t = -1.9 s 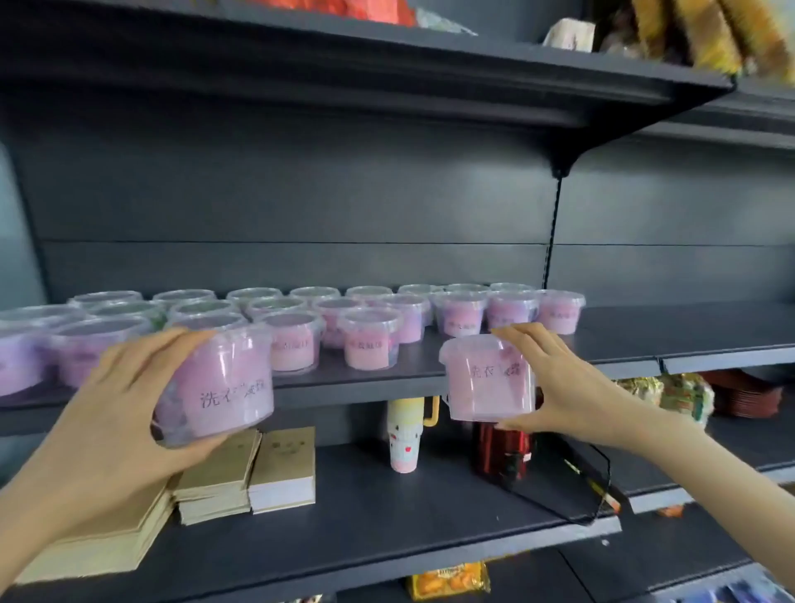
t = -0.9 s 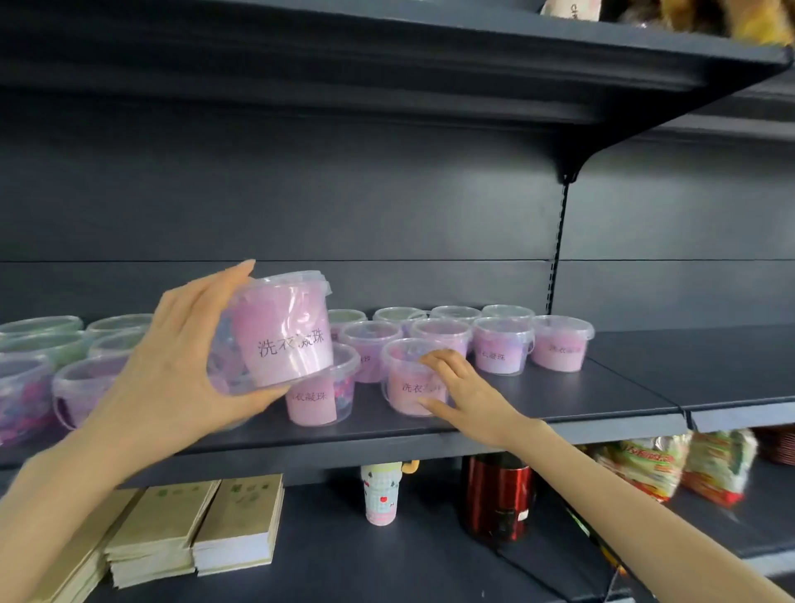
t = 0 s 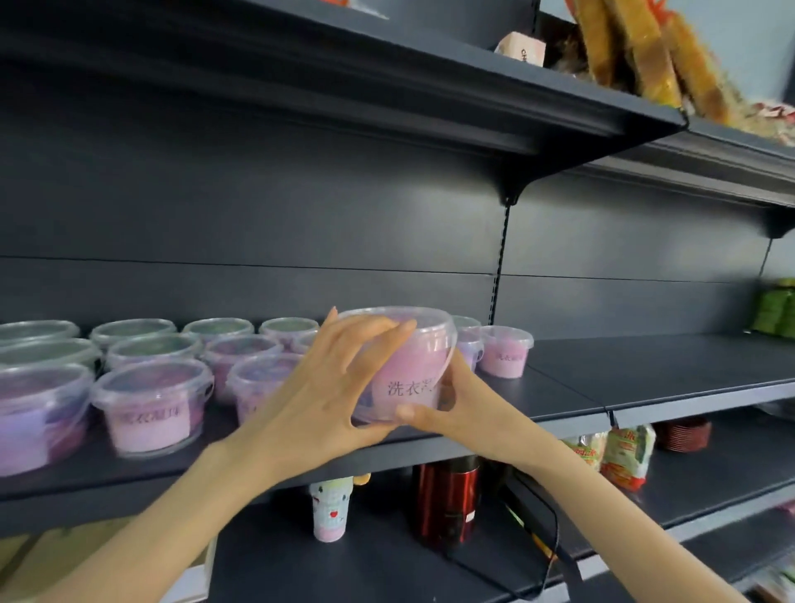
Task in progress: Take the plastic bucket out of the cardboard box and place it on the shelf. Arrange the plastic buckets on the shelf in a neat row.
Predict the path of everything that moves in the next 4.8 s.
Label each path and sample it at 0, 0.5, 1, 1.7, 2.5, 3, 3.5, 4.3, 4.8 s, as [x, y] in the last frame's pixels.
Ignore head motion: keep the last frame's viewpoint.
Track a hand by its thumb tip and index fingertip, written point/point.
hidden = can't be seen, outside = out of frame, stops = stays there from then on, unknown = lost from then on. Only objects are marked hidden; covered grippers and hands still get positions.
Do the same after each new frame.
pink laundry pod bucket: [400, 363] [403, 400] [448, 369] [458, 376] [458, 375] [458, 375] hidden hidden hidden
pink laundry pod bucket: [263, 385] [263, 385] [263, 385] [277, 396] [277, 393] [277, 393] [277, 393] hidden hidden
left hand: [405, 413]/[414, 320] [382, 455]/[408, 372] [320, 407]/[308, 367] [282, 390]/[289, 372] [11, 406]/outside outside outside outside outside
right hand: [388, 412]/[408, 340] [403, 452]/[426, 335] [431, 405]/[484, 322] [454, 403]/[490, 347] [372, 386]/[377, 360] [86, 421]/[169, 360] outside outside outside

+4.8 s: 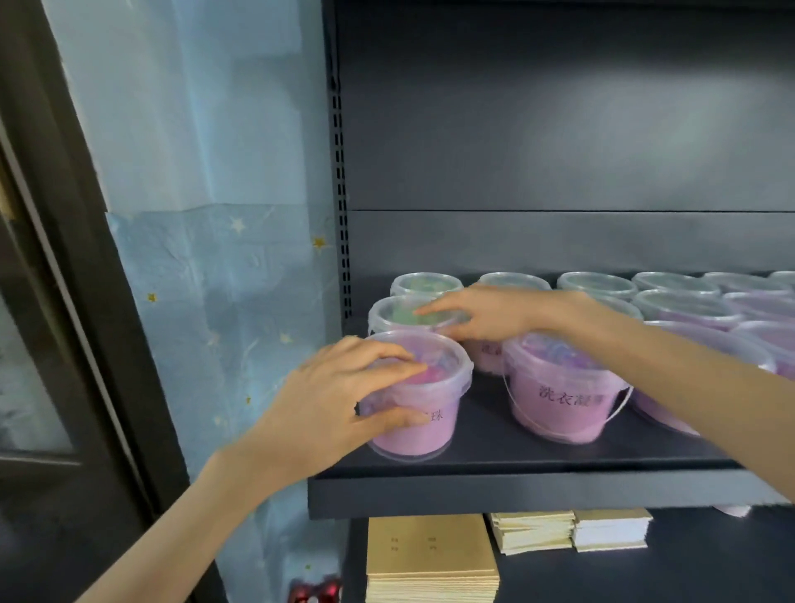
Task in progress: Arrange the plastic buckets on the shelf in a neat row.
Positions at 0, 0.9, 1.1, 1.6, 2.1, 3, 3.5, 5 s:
pink laundry pod bucket: [415, 393] [411, 402] [411, 402] [416, 395] [423, 390] [440, 380] stops
pink laundry pod bucket: [565, 387] [565, 387] [565, 387] [565, 387] [545, 387] [565, 379] [554, 384] [542, 393]
pink bucket with green pods: [426, 286] [391, 290] stops
pink bucket with green pods: [489, 348] [489, 348] [489, 348] [493, 330] [503, 318] stops
pink bucket with green pods: [513, 283] [513, 283] [513, 283] [513, 283] [513, 283] [513, 283] [491, 288] [470, 287]
left hand: [424, 406]/[432, 363] [392, 312]/[407, 306] [390, 305]/[404, 295] [439, 398]/[443, 358] [461, 388]/[449, 362] [530, 371]/[518, 323] [551, 384]/[563, 359] [396, 275]/[399, 264]
right hand: [431, 332]/[415, 319] [404, 296]/[388, 288] [404, 284]/[395, 275] [491, 320]/[477, 321] [529, 399]/[503, 352] [523, 272]/[506, 267] [508, 292]/[498, 287] [489, 282]/[478, 278]

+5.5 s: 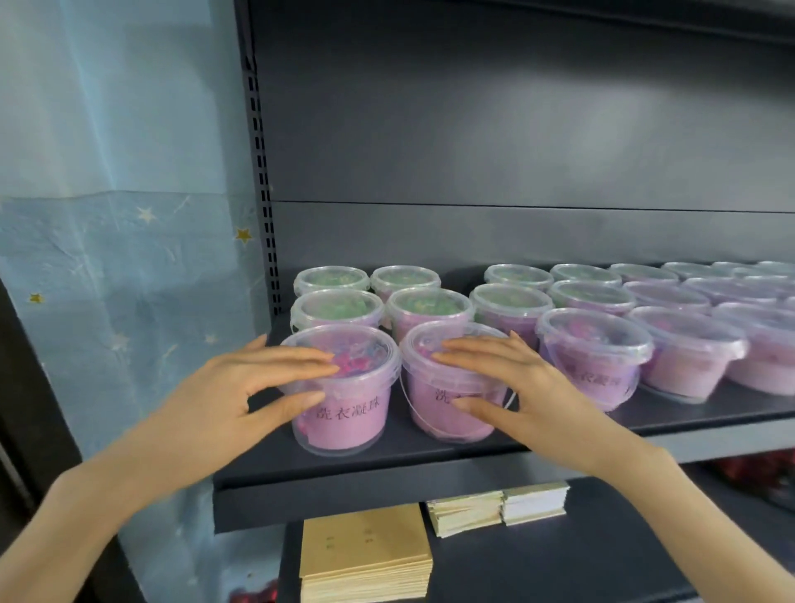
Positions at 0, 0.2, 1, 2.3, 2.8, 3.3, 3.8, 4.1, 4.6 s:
pink laundry pod bucket: [340, 387] [348, 387] [310, 390] stops
pink laundry pod bucket: [455, 379] [464, 383] [482, 379] [470, 378] [456, 383] [420, 377] stops
pink laundry pod bucket: [594, 357] [594, 357] [595, 371] [596, 353] [596, 353] [596, 363] [588, 367] [583, 368] [572, 372]
pink laundry pod bucket: [684, 353] [684, 353] [684, 353] [684, 353] [684, 353] [684, 353] [684, 351] [667, 366] [666, 363]
pink bucket with green pods: [517, 276] [517, 276] [517, 276] [512, 280] [471, 280] stops
left hand: [327, 395]/[354, 362] [389, 405]/[405, 360] [555, 390]/[536, 337] [563, 377]/[547, 326] [557, 374]/[531, 337] [649, 370]/[608, 319] [668, 376]/[637, 320] [667, 373]/[640, 322] [682, 376]/[637, 319]
right hand: [451, 405]/[427, 351] [524, 343]/[513, 309] [603, 403]/[566, 351] [529, 284]/[518, 279] [488, 285]/[475, 280] [585, 284]/[566, 282] [678, 321]/[664, 311] [660, 334]/[639, 322] [653, 328]/[640, 320]

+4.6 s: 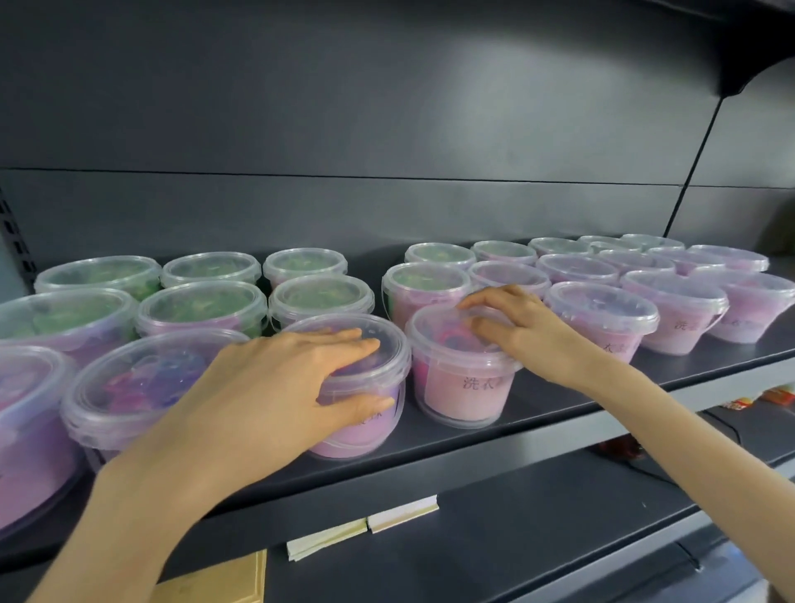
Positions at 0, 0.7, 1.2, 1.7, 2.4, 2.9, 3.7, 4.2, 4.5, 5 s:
pink laundry pod bucket: [352, 385] [315, 380] stops
pink laundry pod bucket: [463, 364] [515, 350] [508, 345] [503, 344] [503, 357] [527, 366] [525, 358] [499, 330] [499, 330] [491, 354]
pink laundry pod bucket: [601, 323] [601, 323] [601, 323] [601, 323] [601, 323] [606, 329] [581, 343] [610, 333] [603, 334] [594, 333]
pink bucket with green pods: [440, 256] [440, 256] [438, 262] [382, 260] stops
left hand: [399, 405]/[406, 317] [516, 363]/[503, 335] [502, 354]/[485, 337] [499, 348]/[484, 342] [505, 366]/[478, 341] [580, 364]/[529, 302] [578, 349]/[507, 307] [630, 340]/[584, 311] [621, 331]/[579, 318] [574, 347]/[518, 331]
right hand: [460, 321]/[449, 311] [429, 287]/[409, 284] [452, 262]/[442, 259] [404, 264]/[388, 262] [468, 264]/[454, 255] [616, 292]/[594, 289] [581, 313]/[542, 300] [529, 274]/[504, 271] [521, 274]/[495, 271] [522, 251]/[509, 248]

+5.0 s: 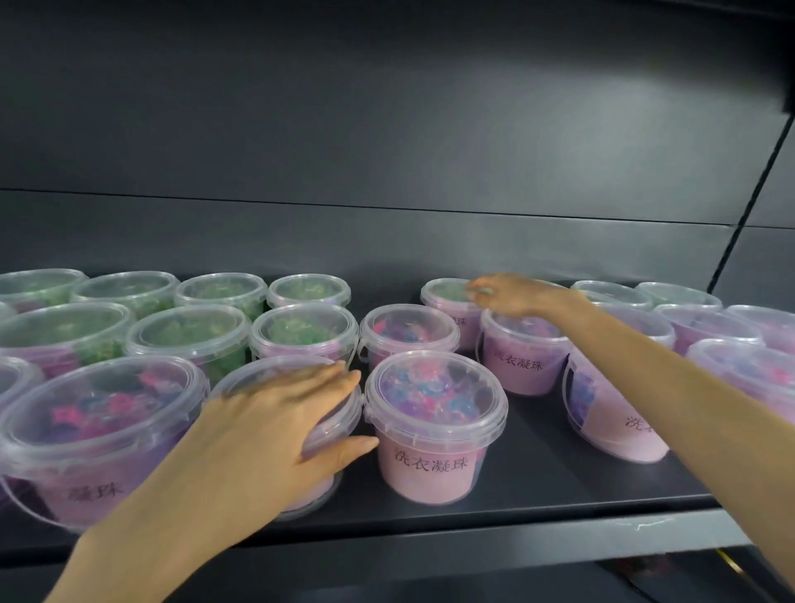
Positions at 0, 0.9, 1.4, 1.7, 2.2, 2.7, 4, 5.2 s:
pink laundry pod bucket: [621, 404] [621, 404] [621, 404] [621, 404] [634, 404] [577, 435] [618, 434] [597, 425]
pink laundry pod bucket: [292, 433] [291, 434] [268, 426] stops
pink laundry pod bucket: [434, 425] [434, 425] [447, 437] [454, 442] [457, 449] [451, 443] [472, 416] [462, 429]
pink bucket with green pods: [452, 305] [391, 295] stops
pink bucket with green pods: [536, 292] [536, 292] [536, 292] [536, 292] [536, 292] [536, 292] [545, 306] [504, 296]
left hand: [383, 444]/[366, 403] [339, 440]/[334, 399] [466, 445]/[449, 378] [517, 477]/[505, 381] [522, 465]/[504, 389] [505, 439]/[503, 379] [677, 470]/[628, 377] [525, 440]/[491, 401]
right hand: [469, 295]/[464, 289] [412, 303]/[398, 295] [445, 303]/[429, 302] [567, 342]/[545, 333] [652, 370]/[627, 356] [592, 396]/[571, 379] [527, 311]/[509, 295] [529, 307]/[498, 295]

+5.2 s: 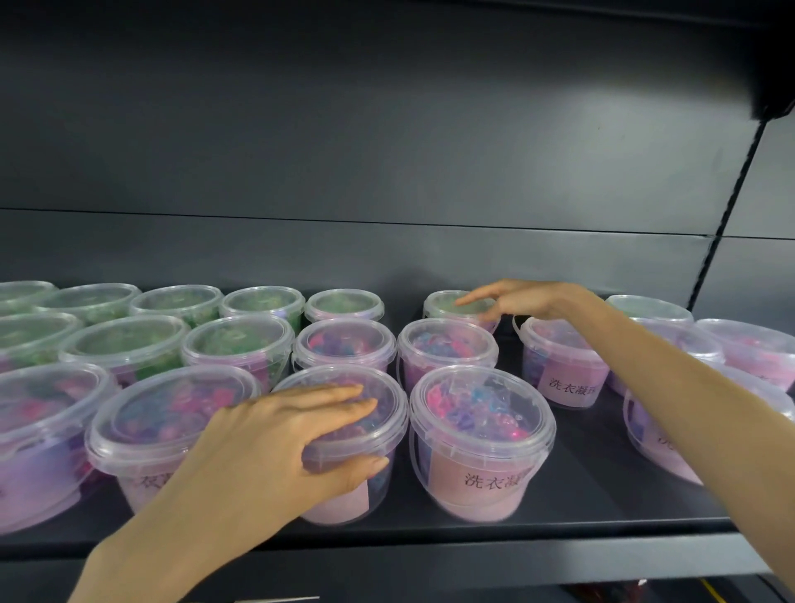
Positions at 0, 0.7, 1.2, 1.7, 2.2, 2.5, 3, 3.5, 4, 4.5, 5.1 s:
pink laundry pod bucket: [479, 441] [479, 441] [470, 453] [471, 450] [485, 449] [487, 451] [494, 447] [498, 450] [499, 451] [494, 452] [486, 454]
pink laundry pod bucket: [696, 423] [696, 423] [696, 423] [696, 423] [696, 423] [696, 423] [696, 423] [696, 423] [716, 426] [628, 441] [602, 435]
pink laundry pod bucket: [340, 443] [341, 443] [338, 447] [337, 448] [320, 425] stops
pink bucket with green pods: [460, 308] [417, 308] [424, 308] stops
pink laundry pod bucket: [565, 362] [565, 362] [565, 362] [565, 362] [565, 362] [571, 365] [559, 365] [606, 381] stops
left hand: [389, 455]/[384, 414] [390, 456]/[388, 418] [385, 465]/[387, 393] [385, 483]/[394, 370] [549, 449]/[526, 430] [558, 458]/[514, 411] [564, 465]/[532, 393] [573, 474]/[543, 392] [571, 472]/[535, 385] [567, 469]/[533, 388] [588, 446]/[557, 439]
right hand: [479, 320]/[451, 307] [435, 311]/[425, 306] [472, 507]/[437, 415] [467, 494]/[447, 403] [605, 380]/[591, 344] [567, 356]/[534, 325] [538, 356]/[512, 324] [573, 345]/[562, 310] [774, 413]/[716, 390] [667, 428]/[638, 408] [647, 436]/[608, 397]

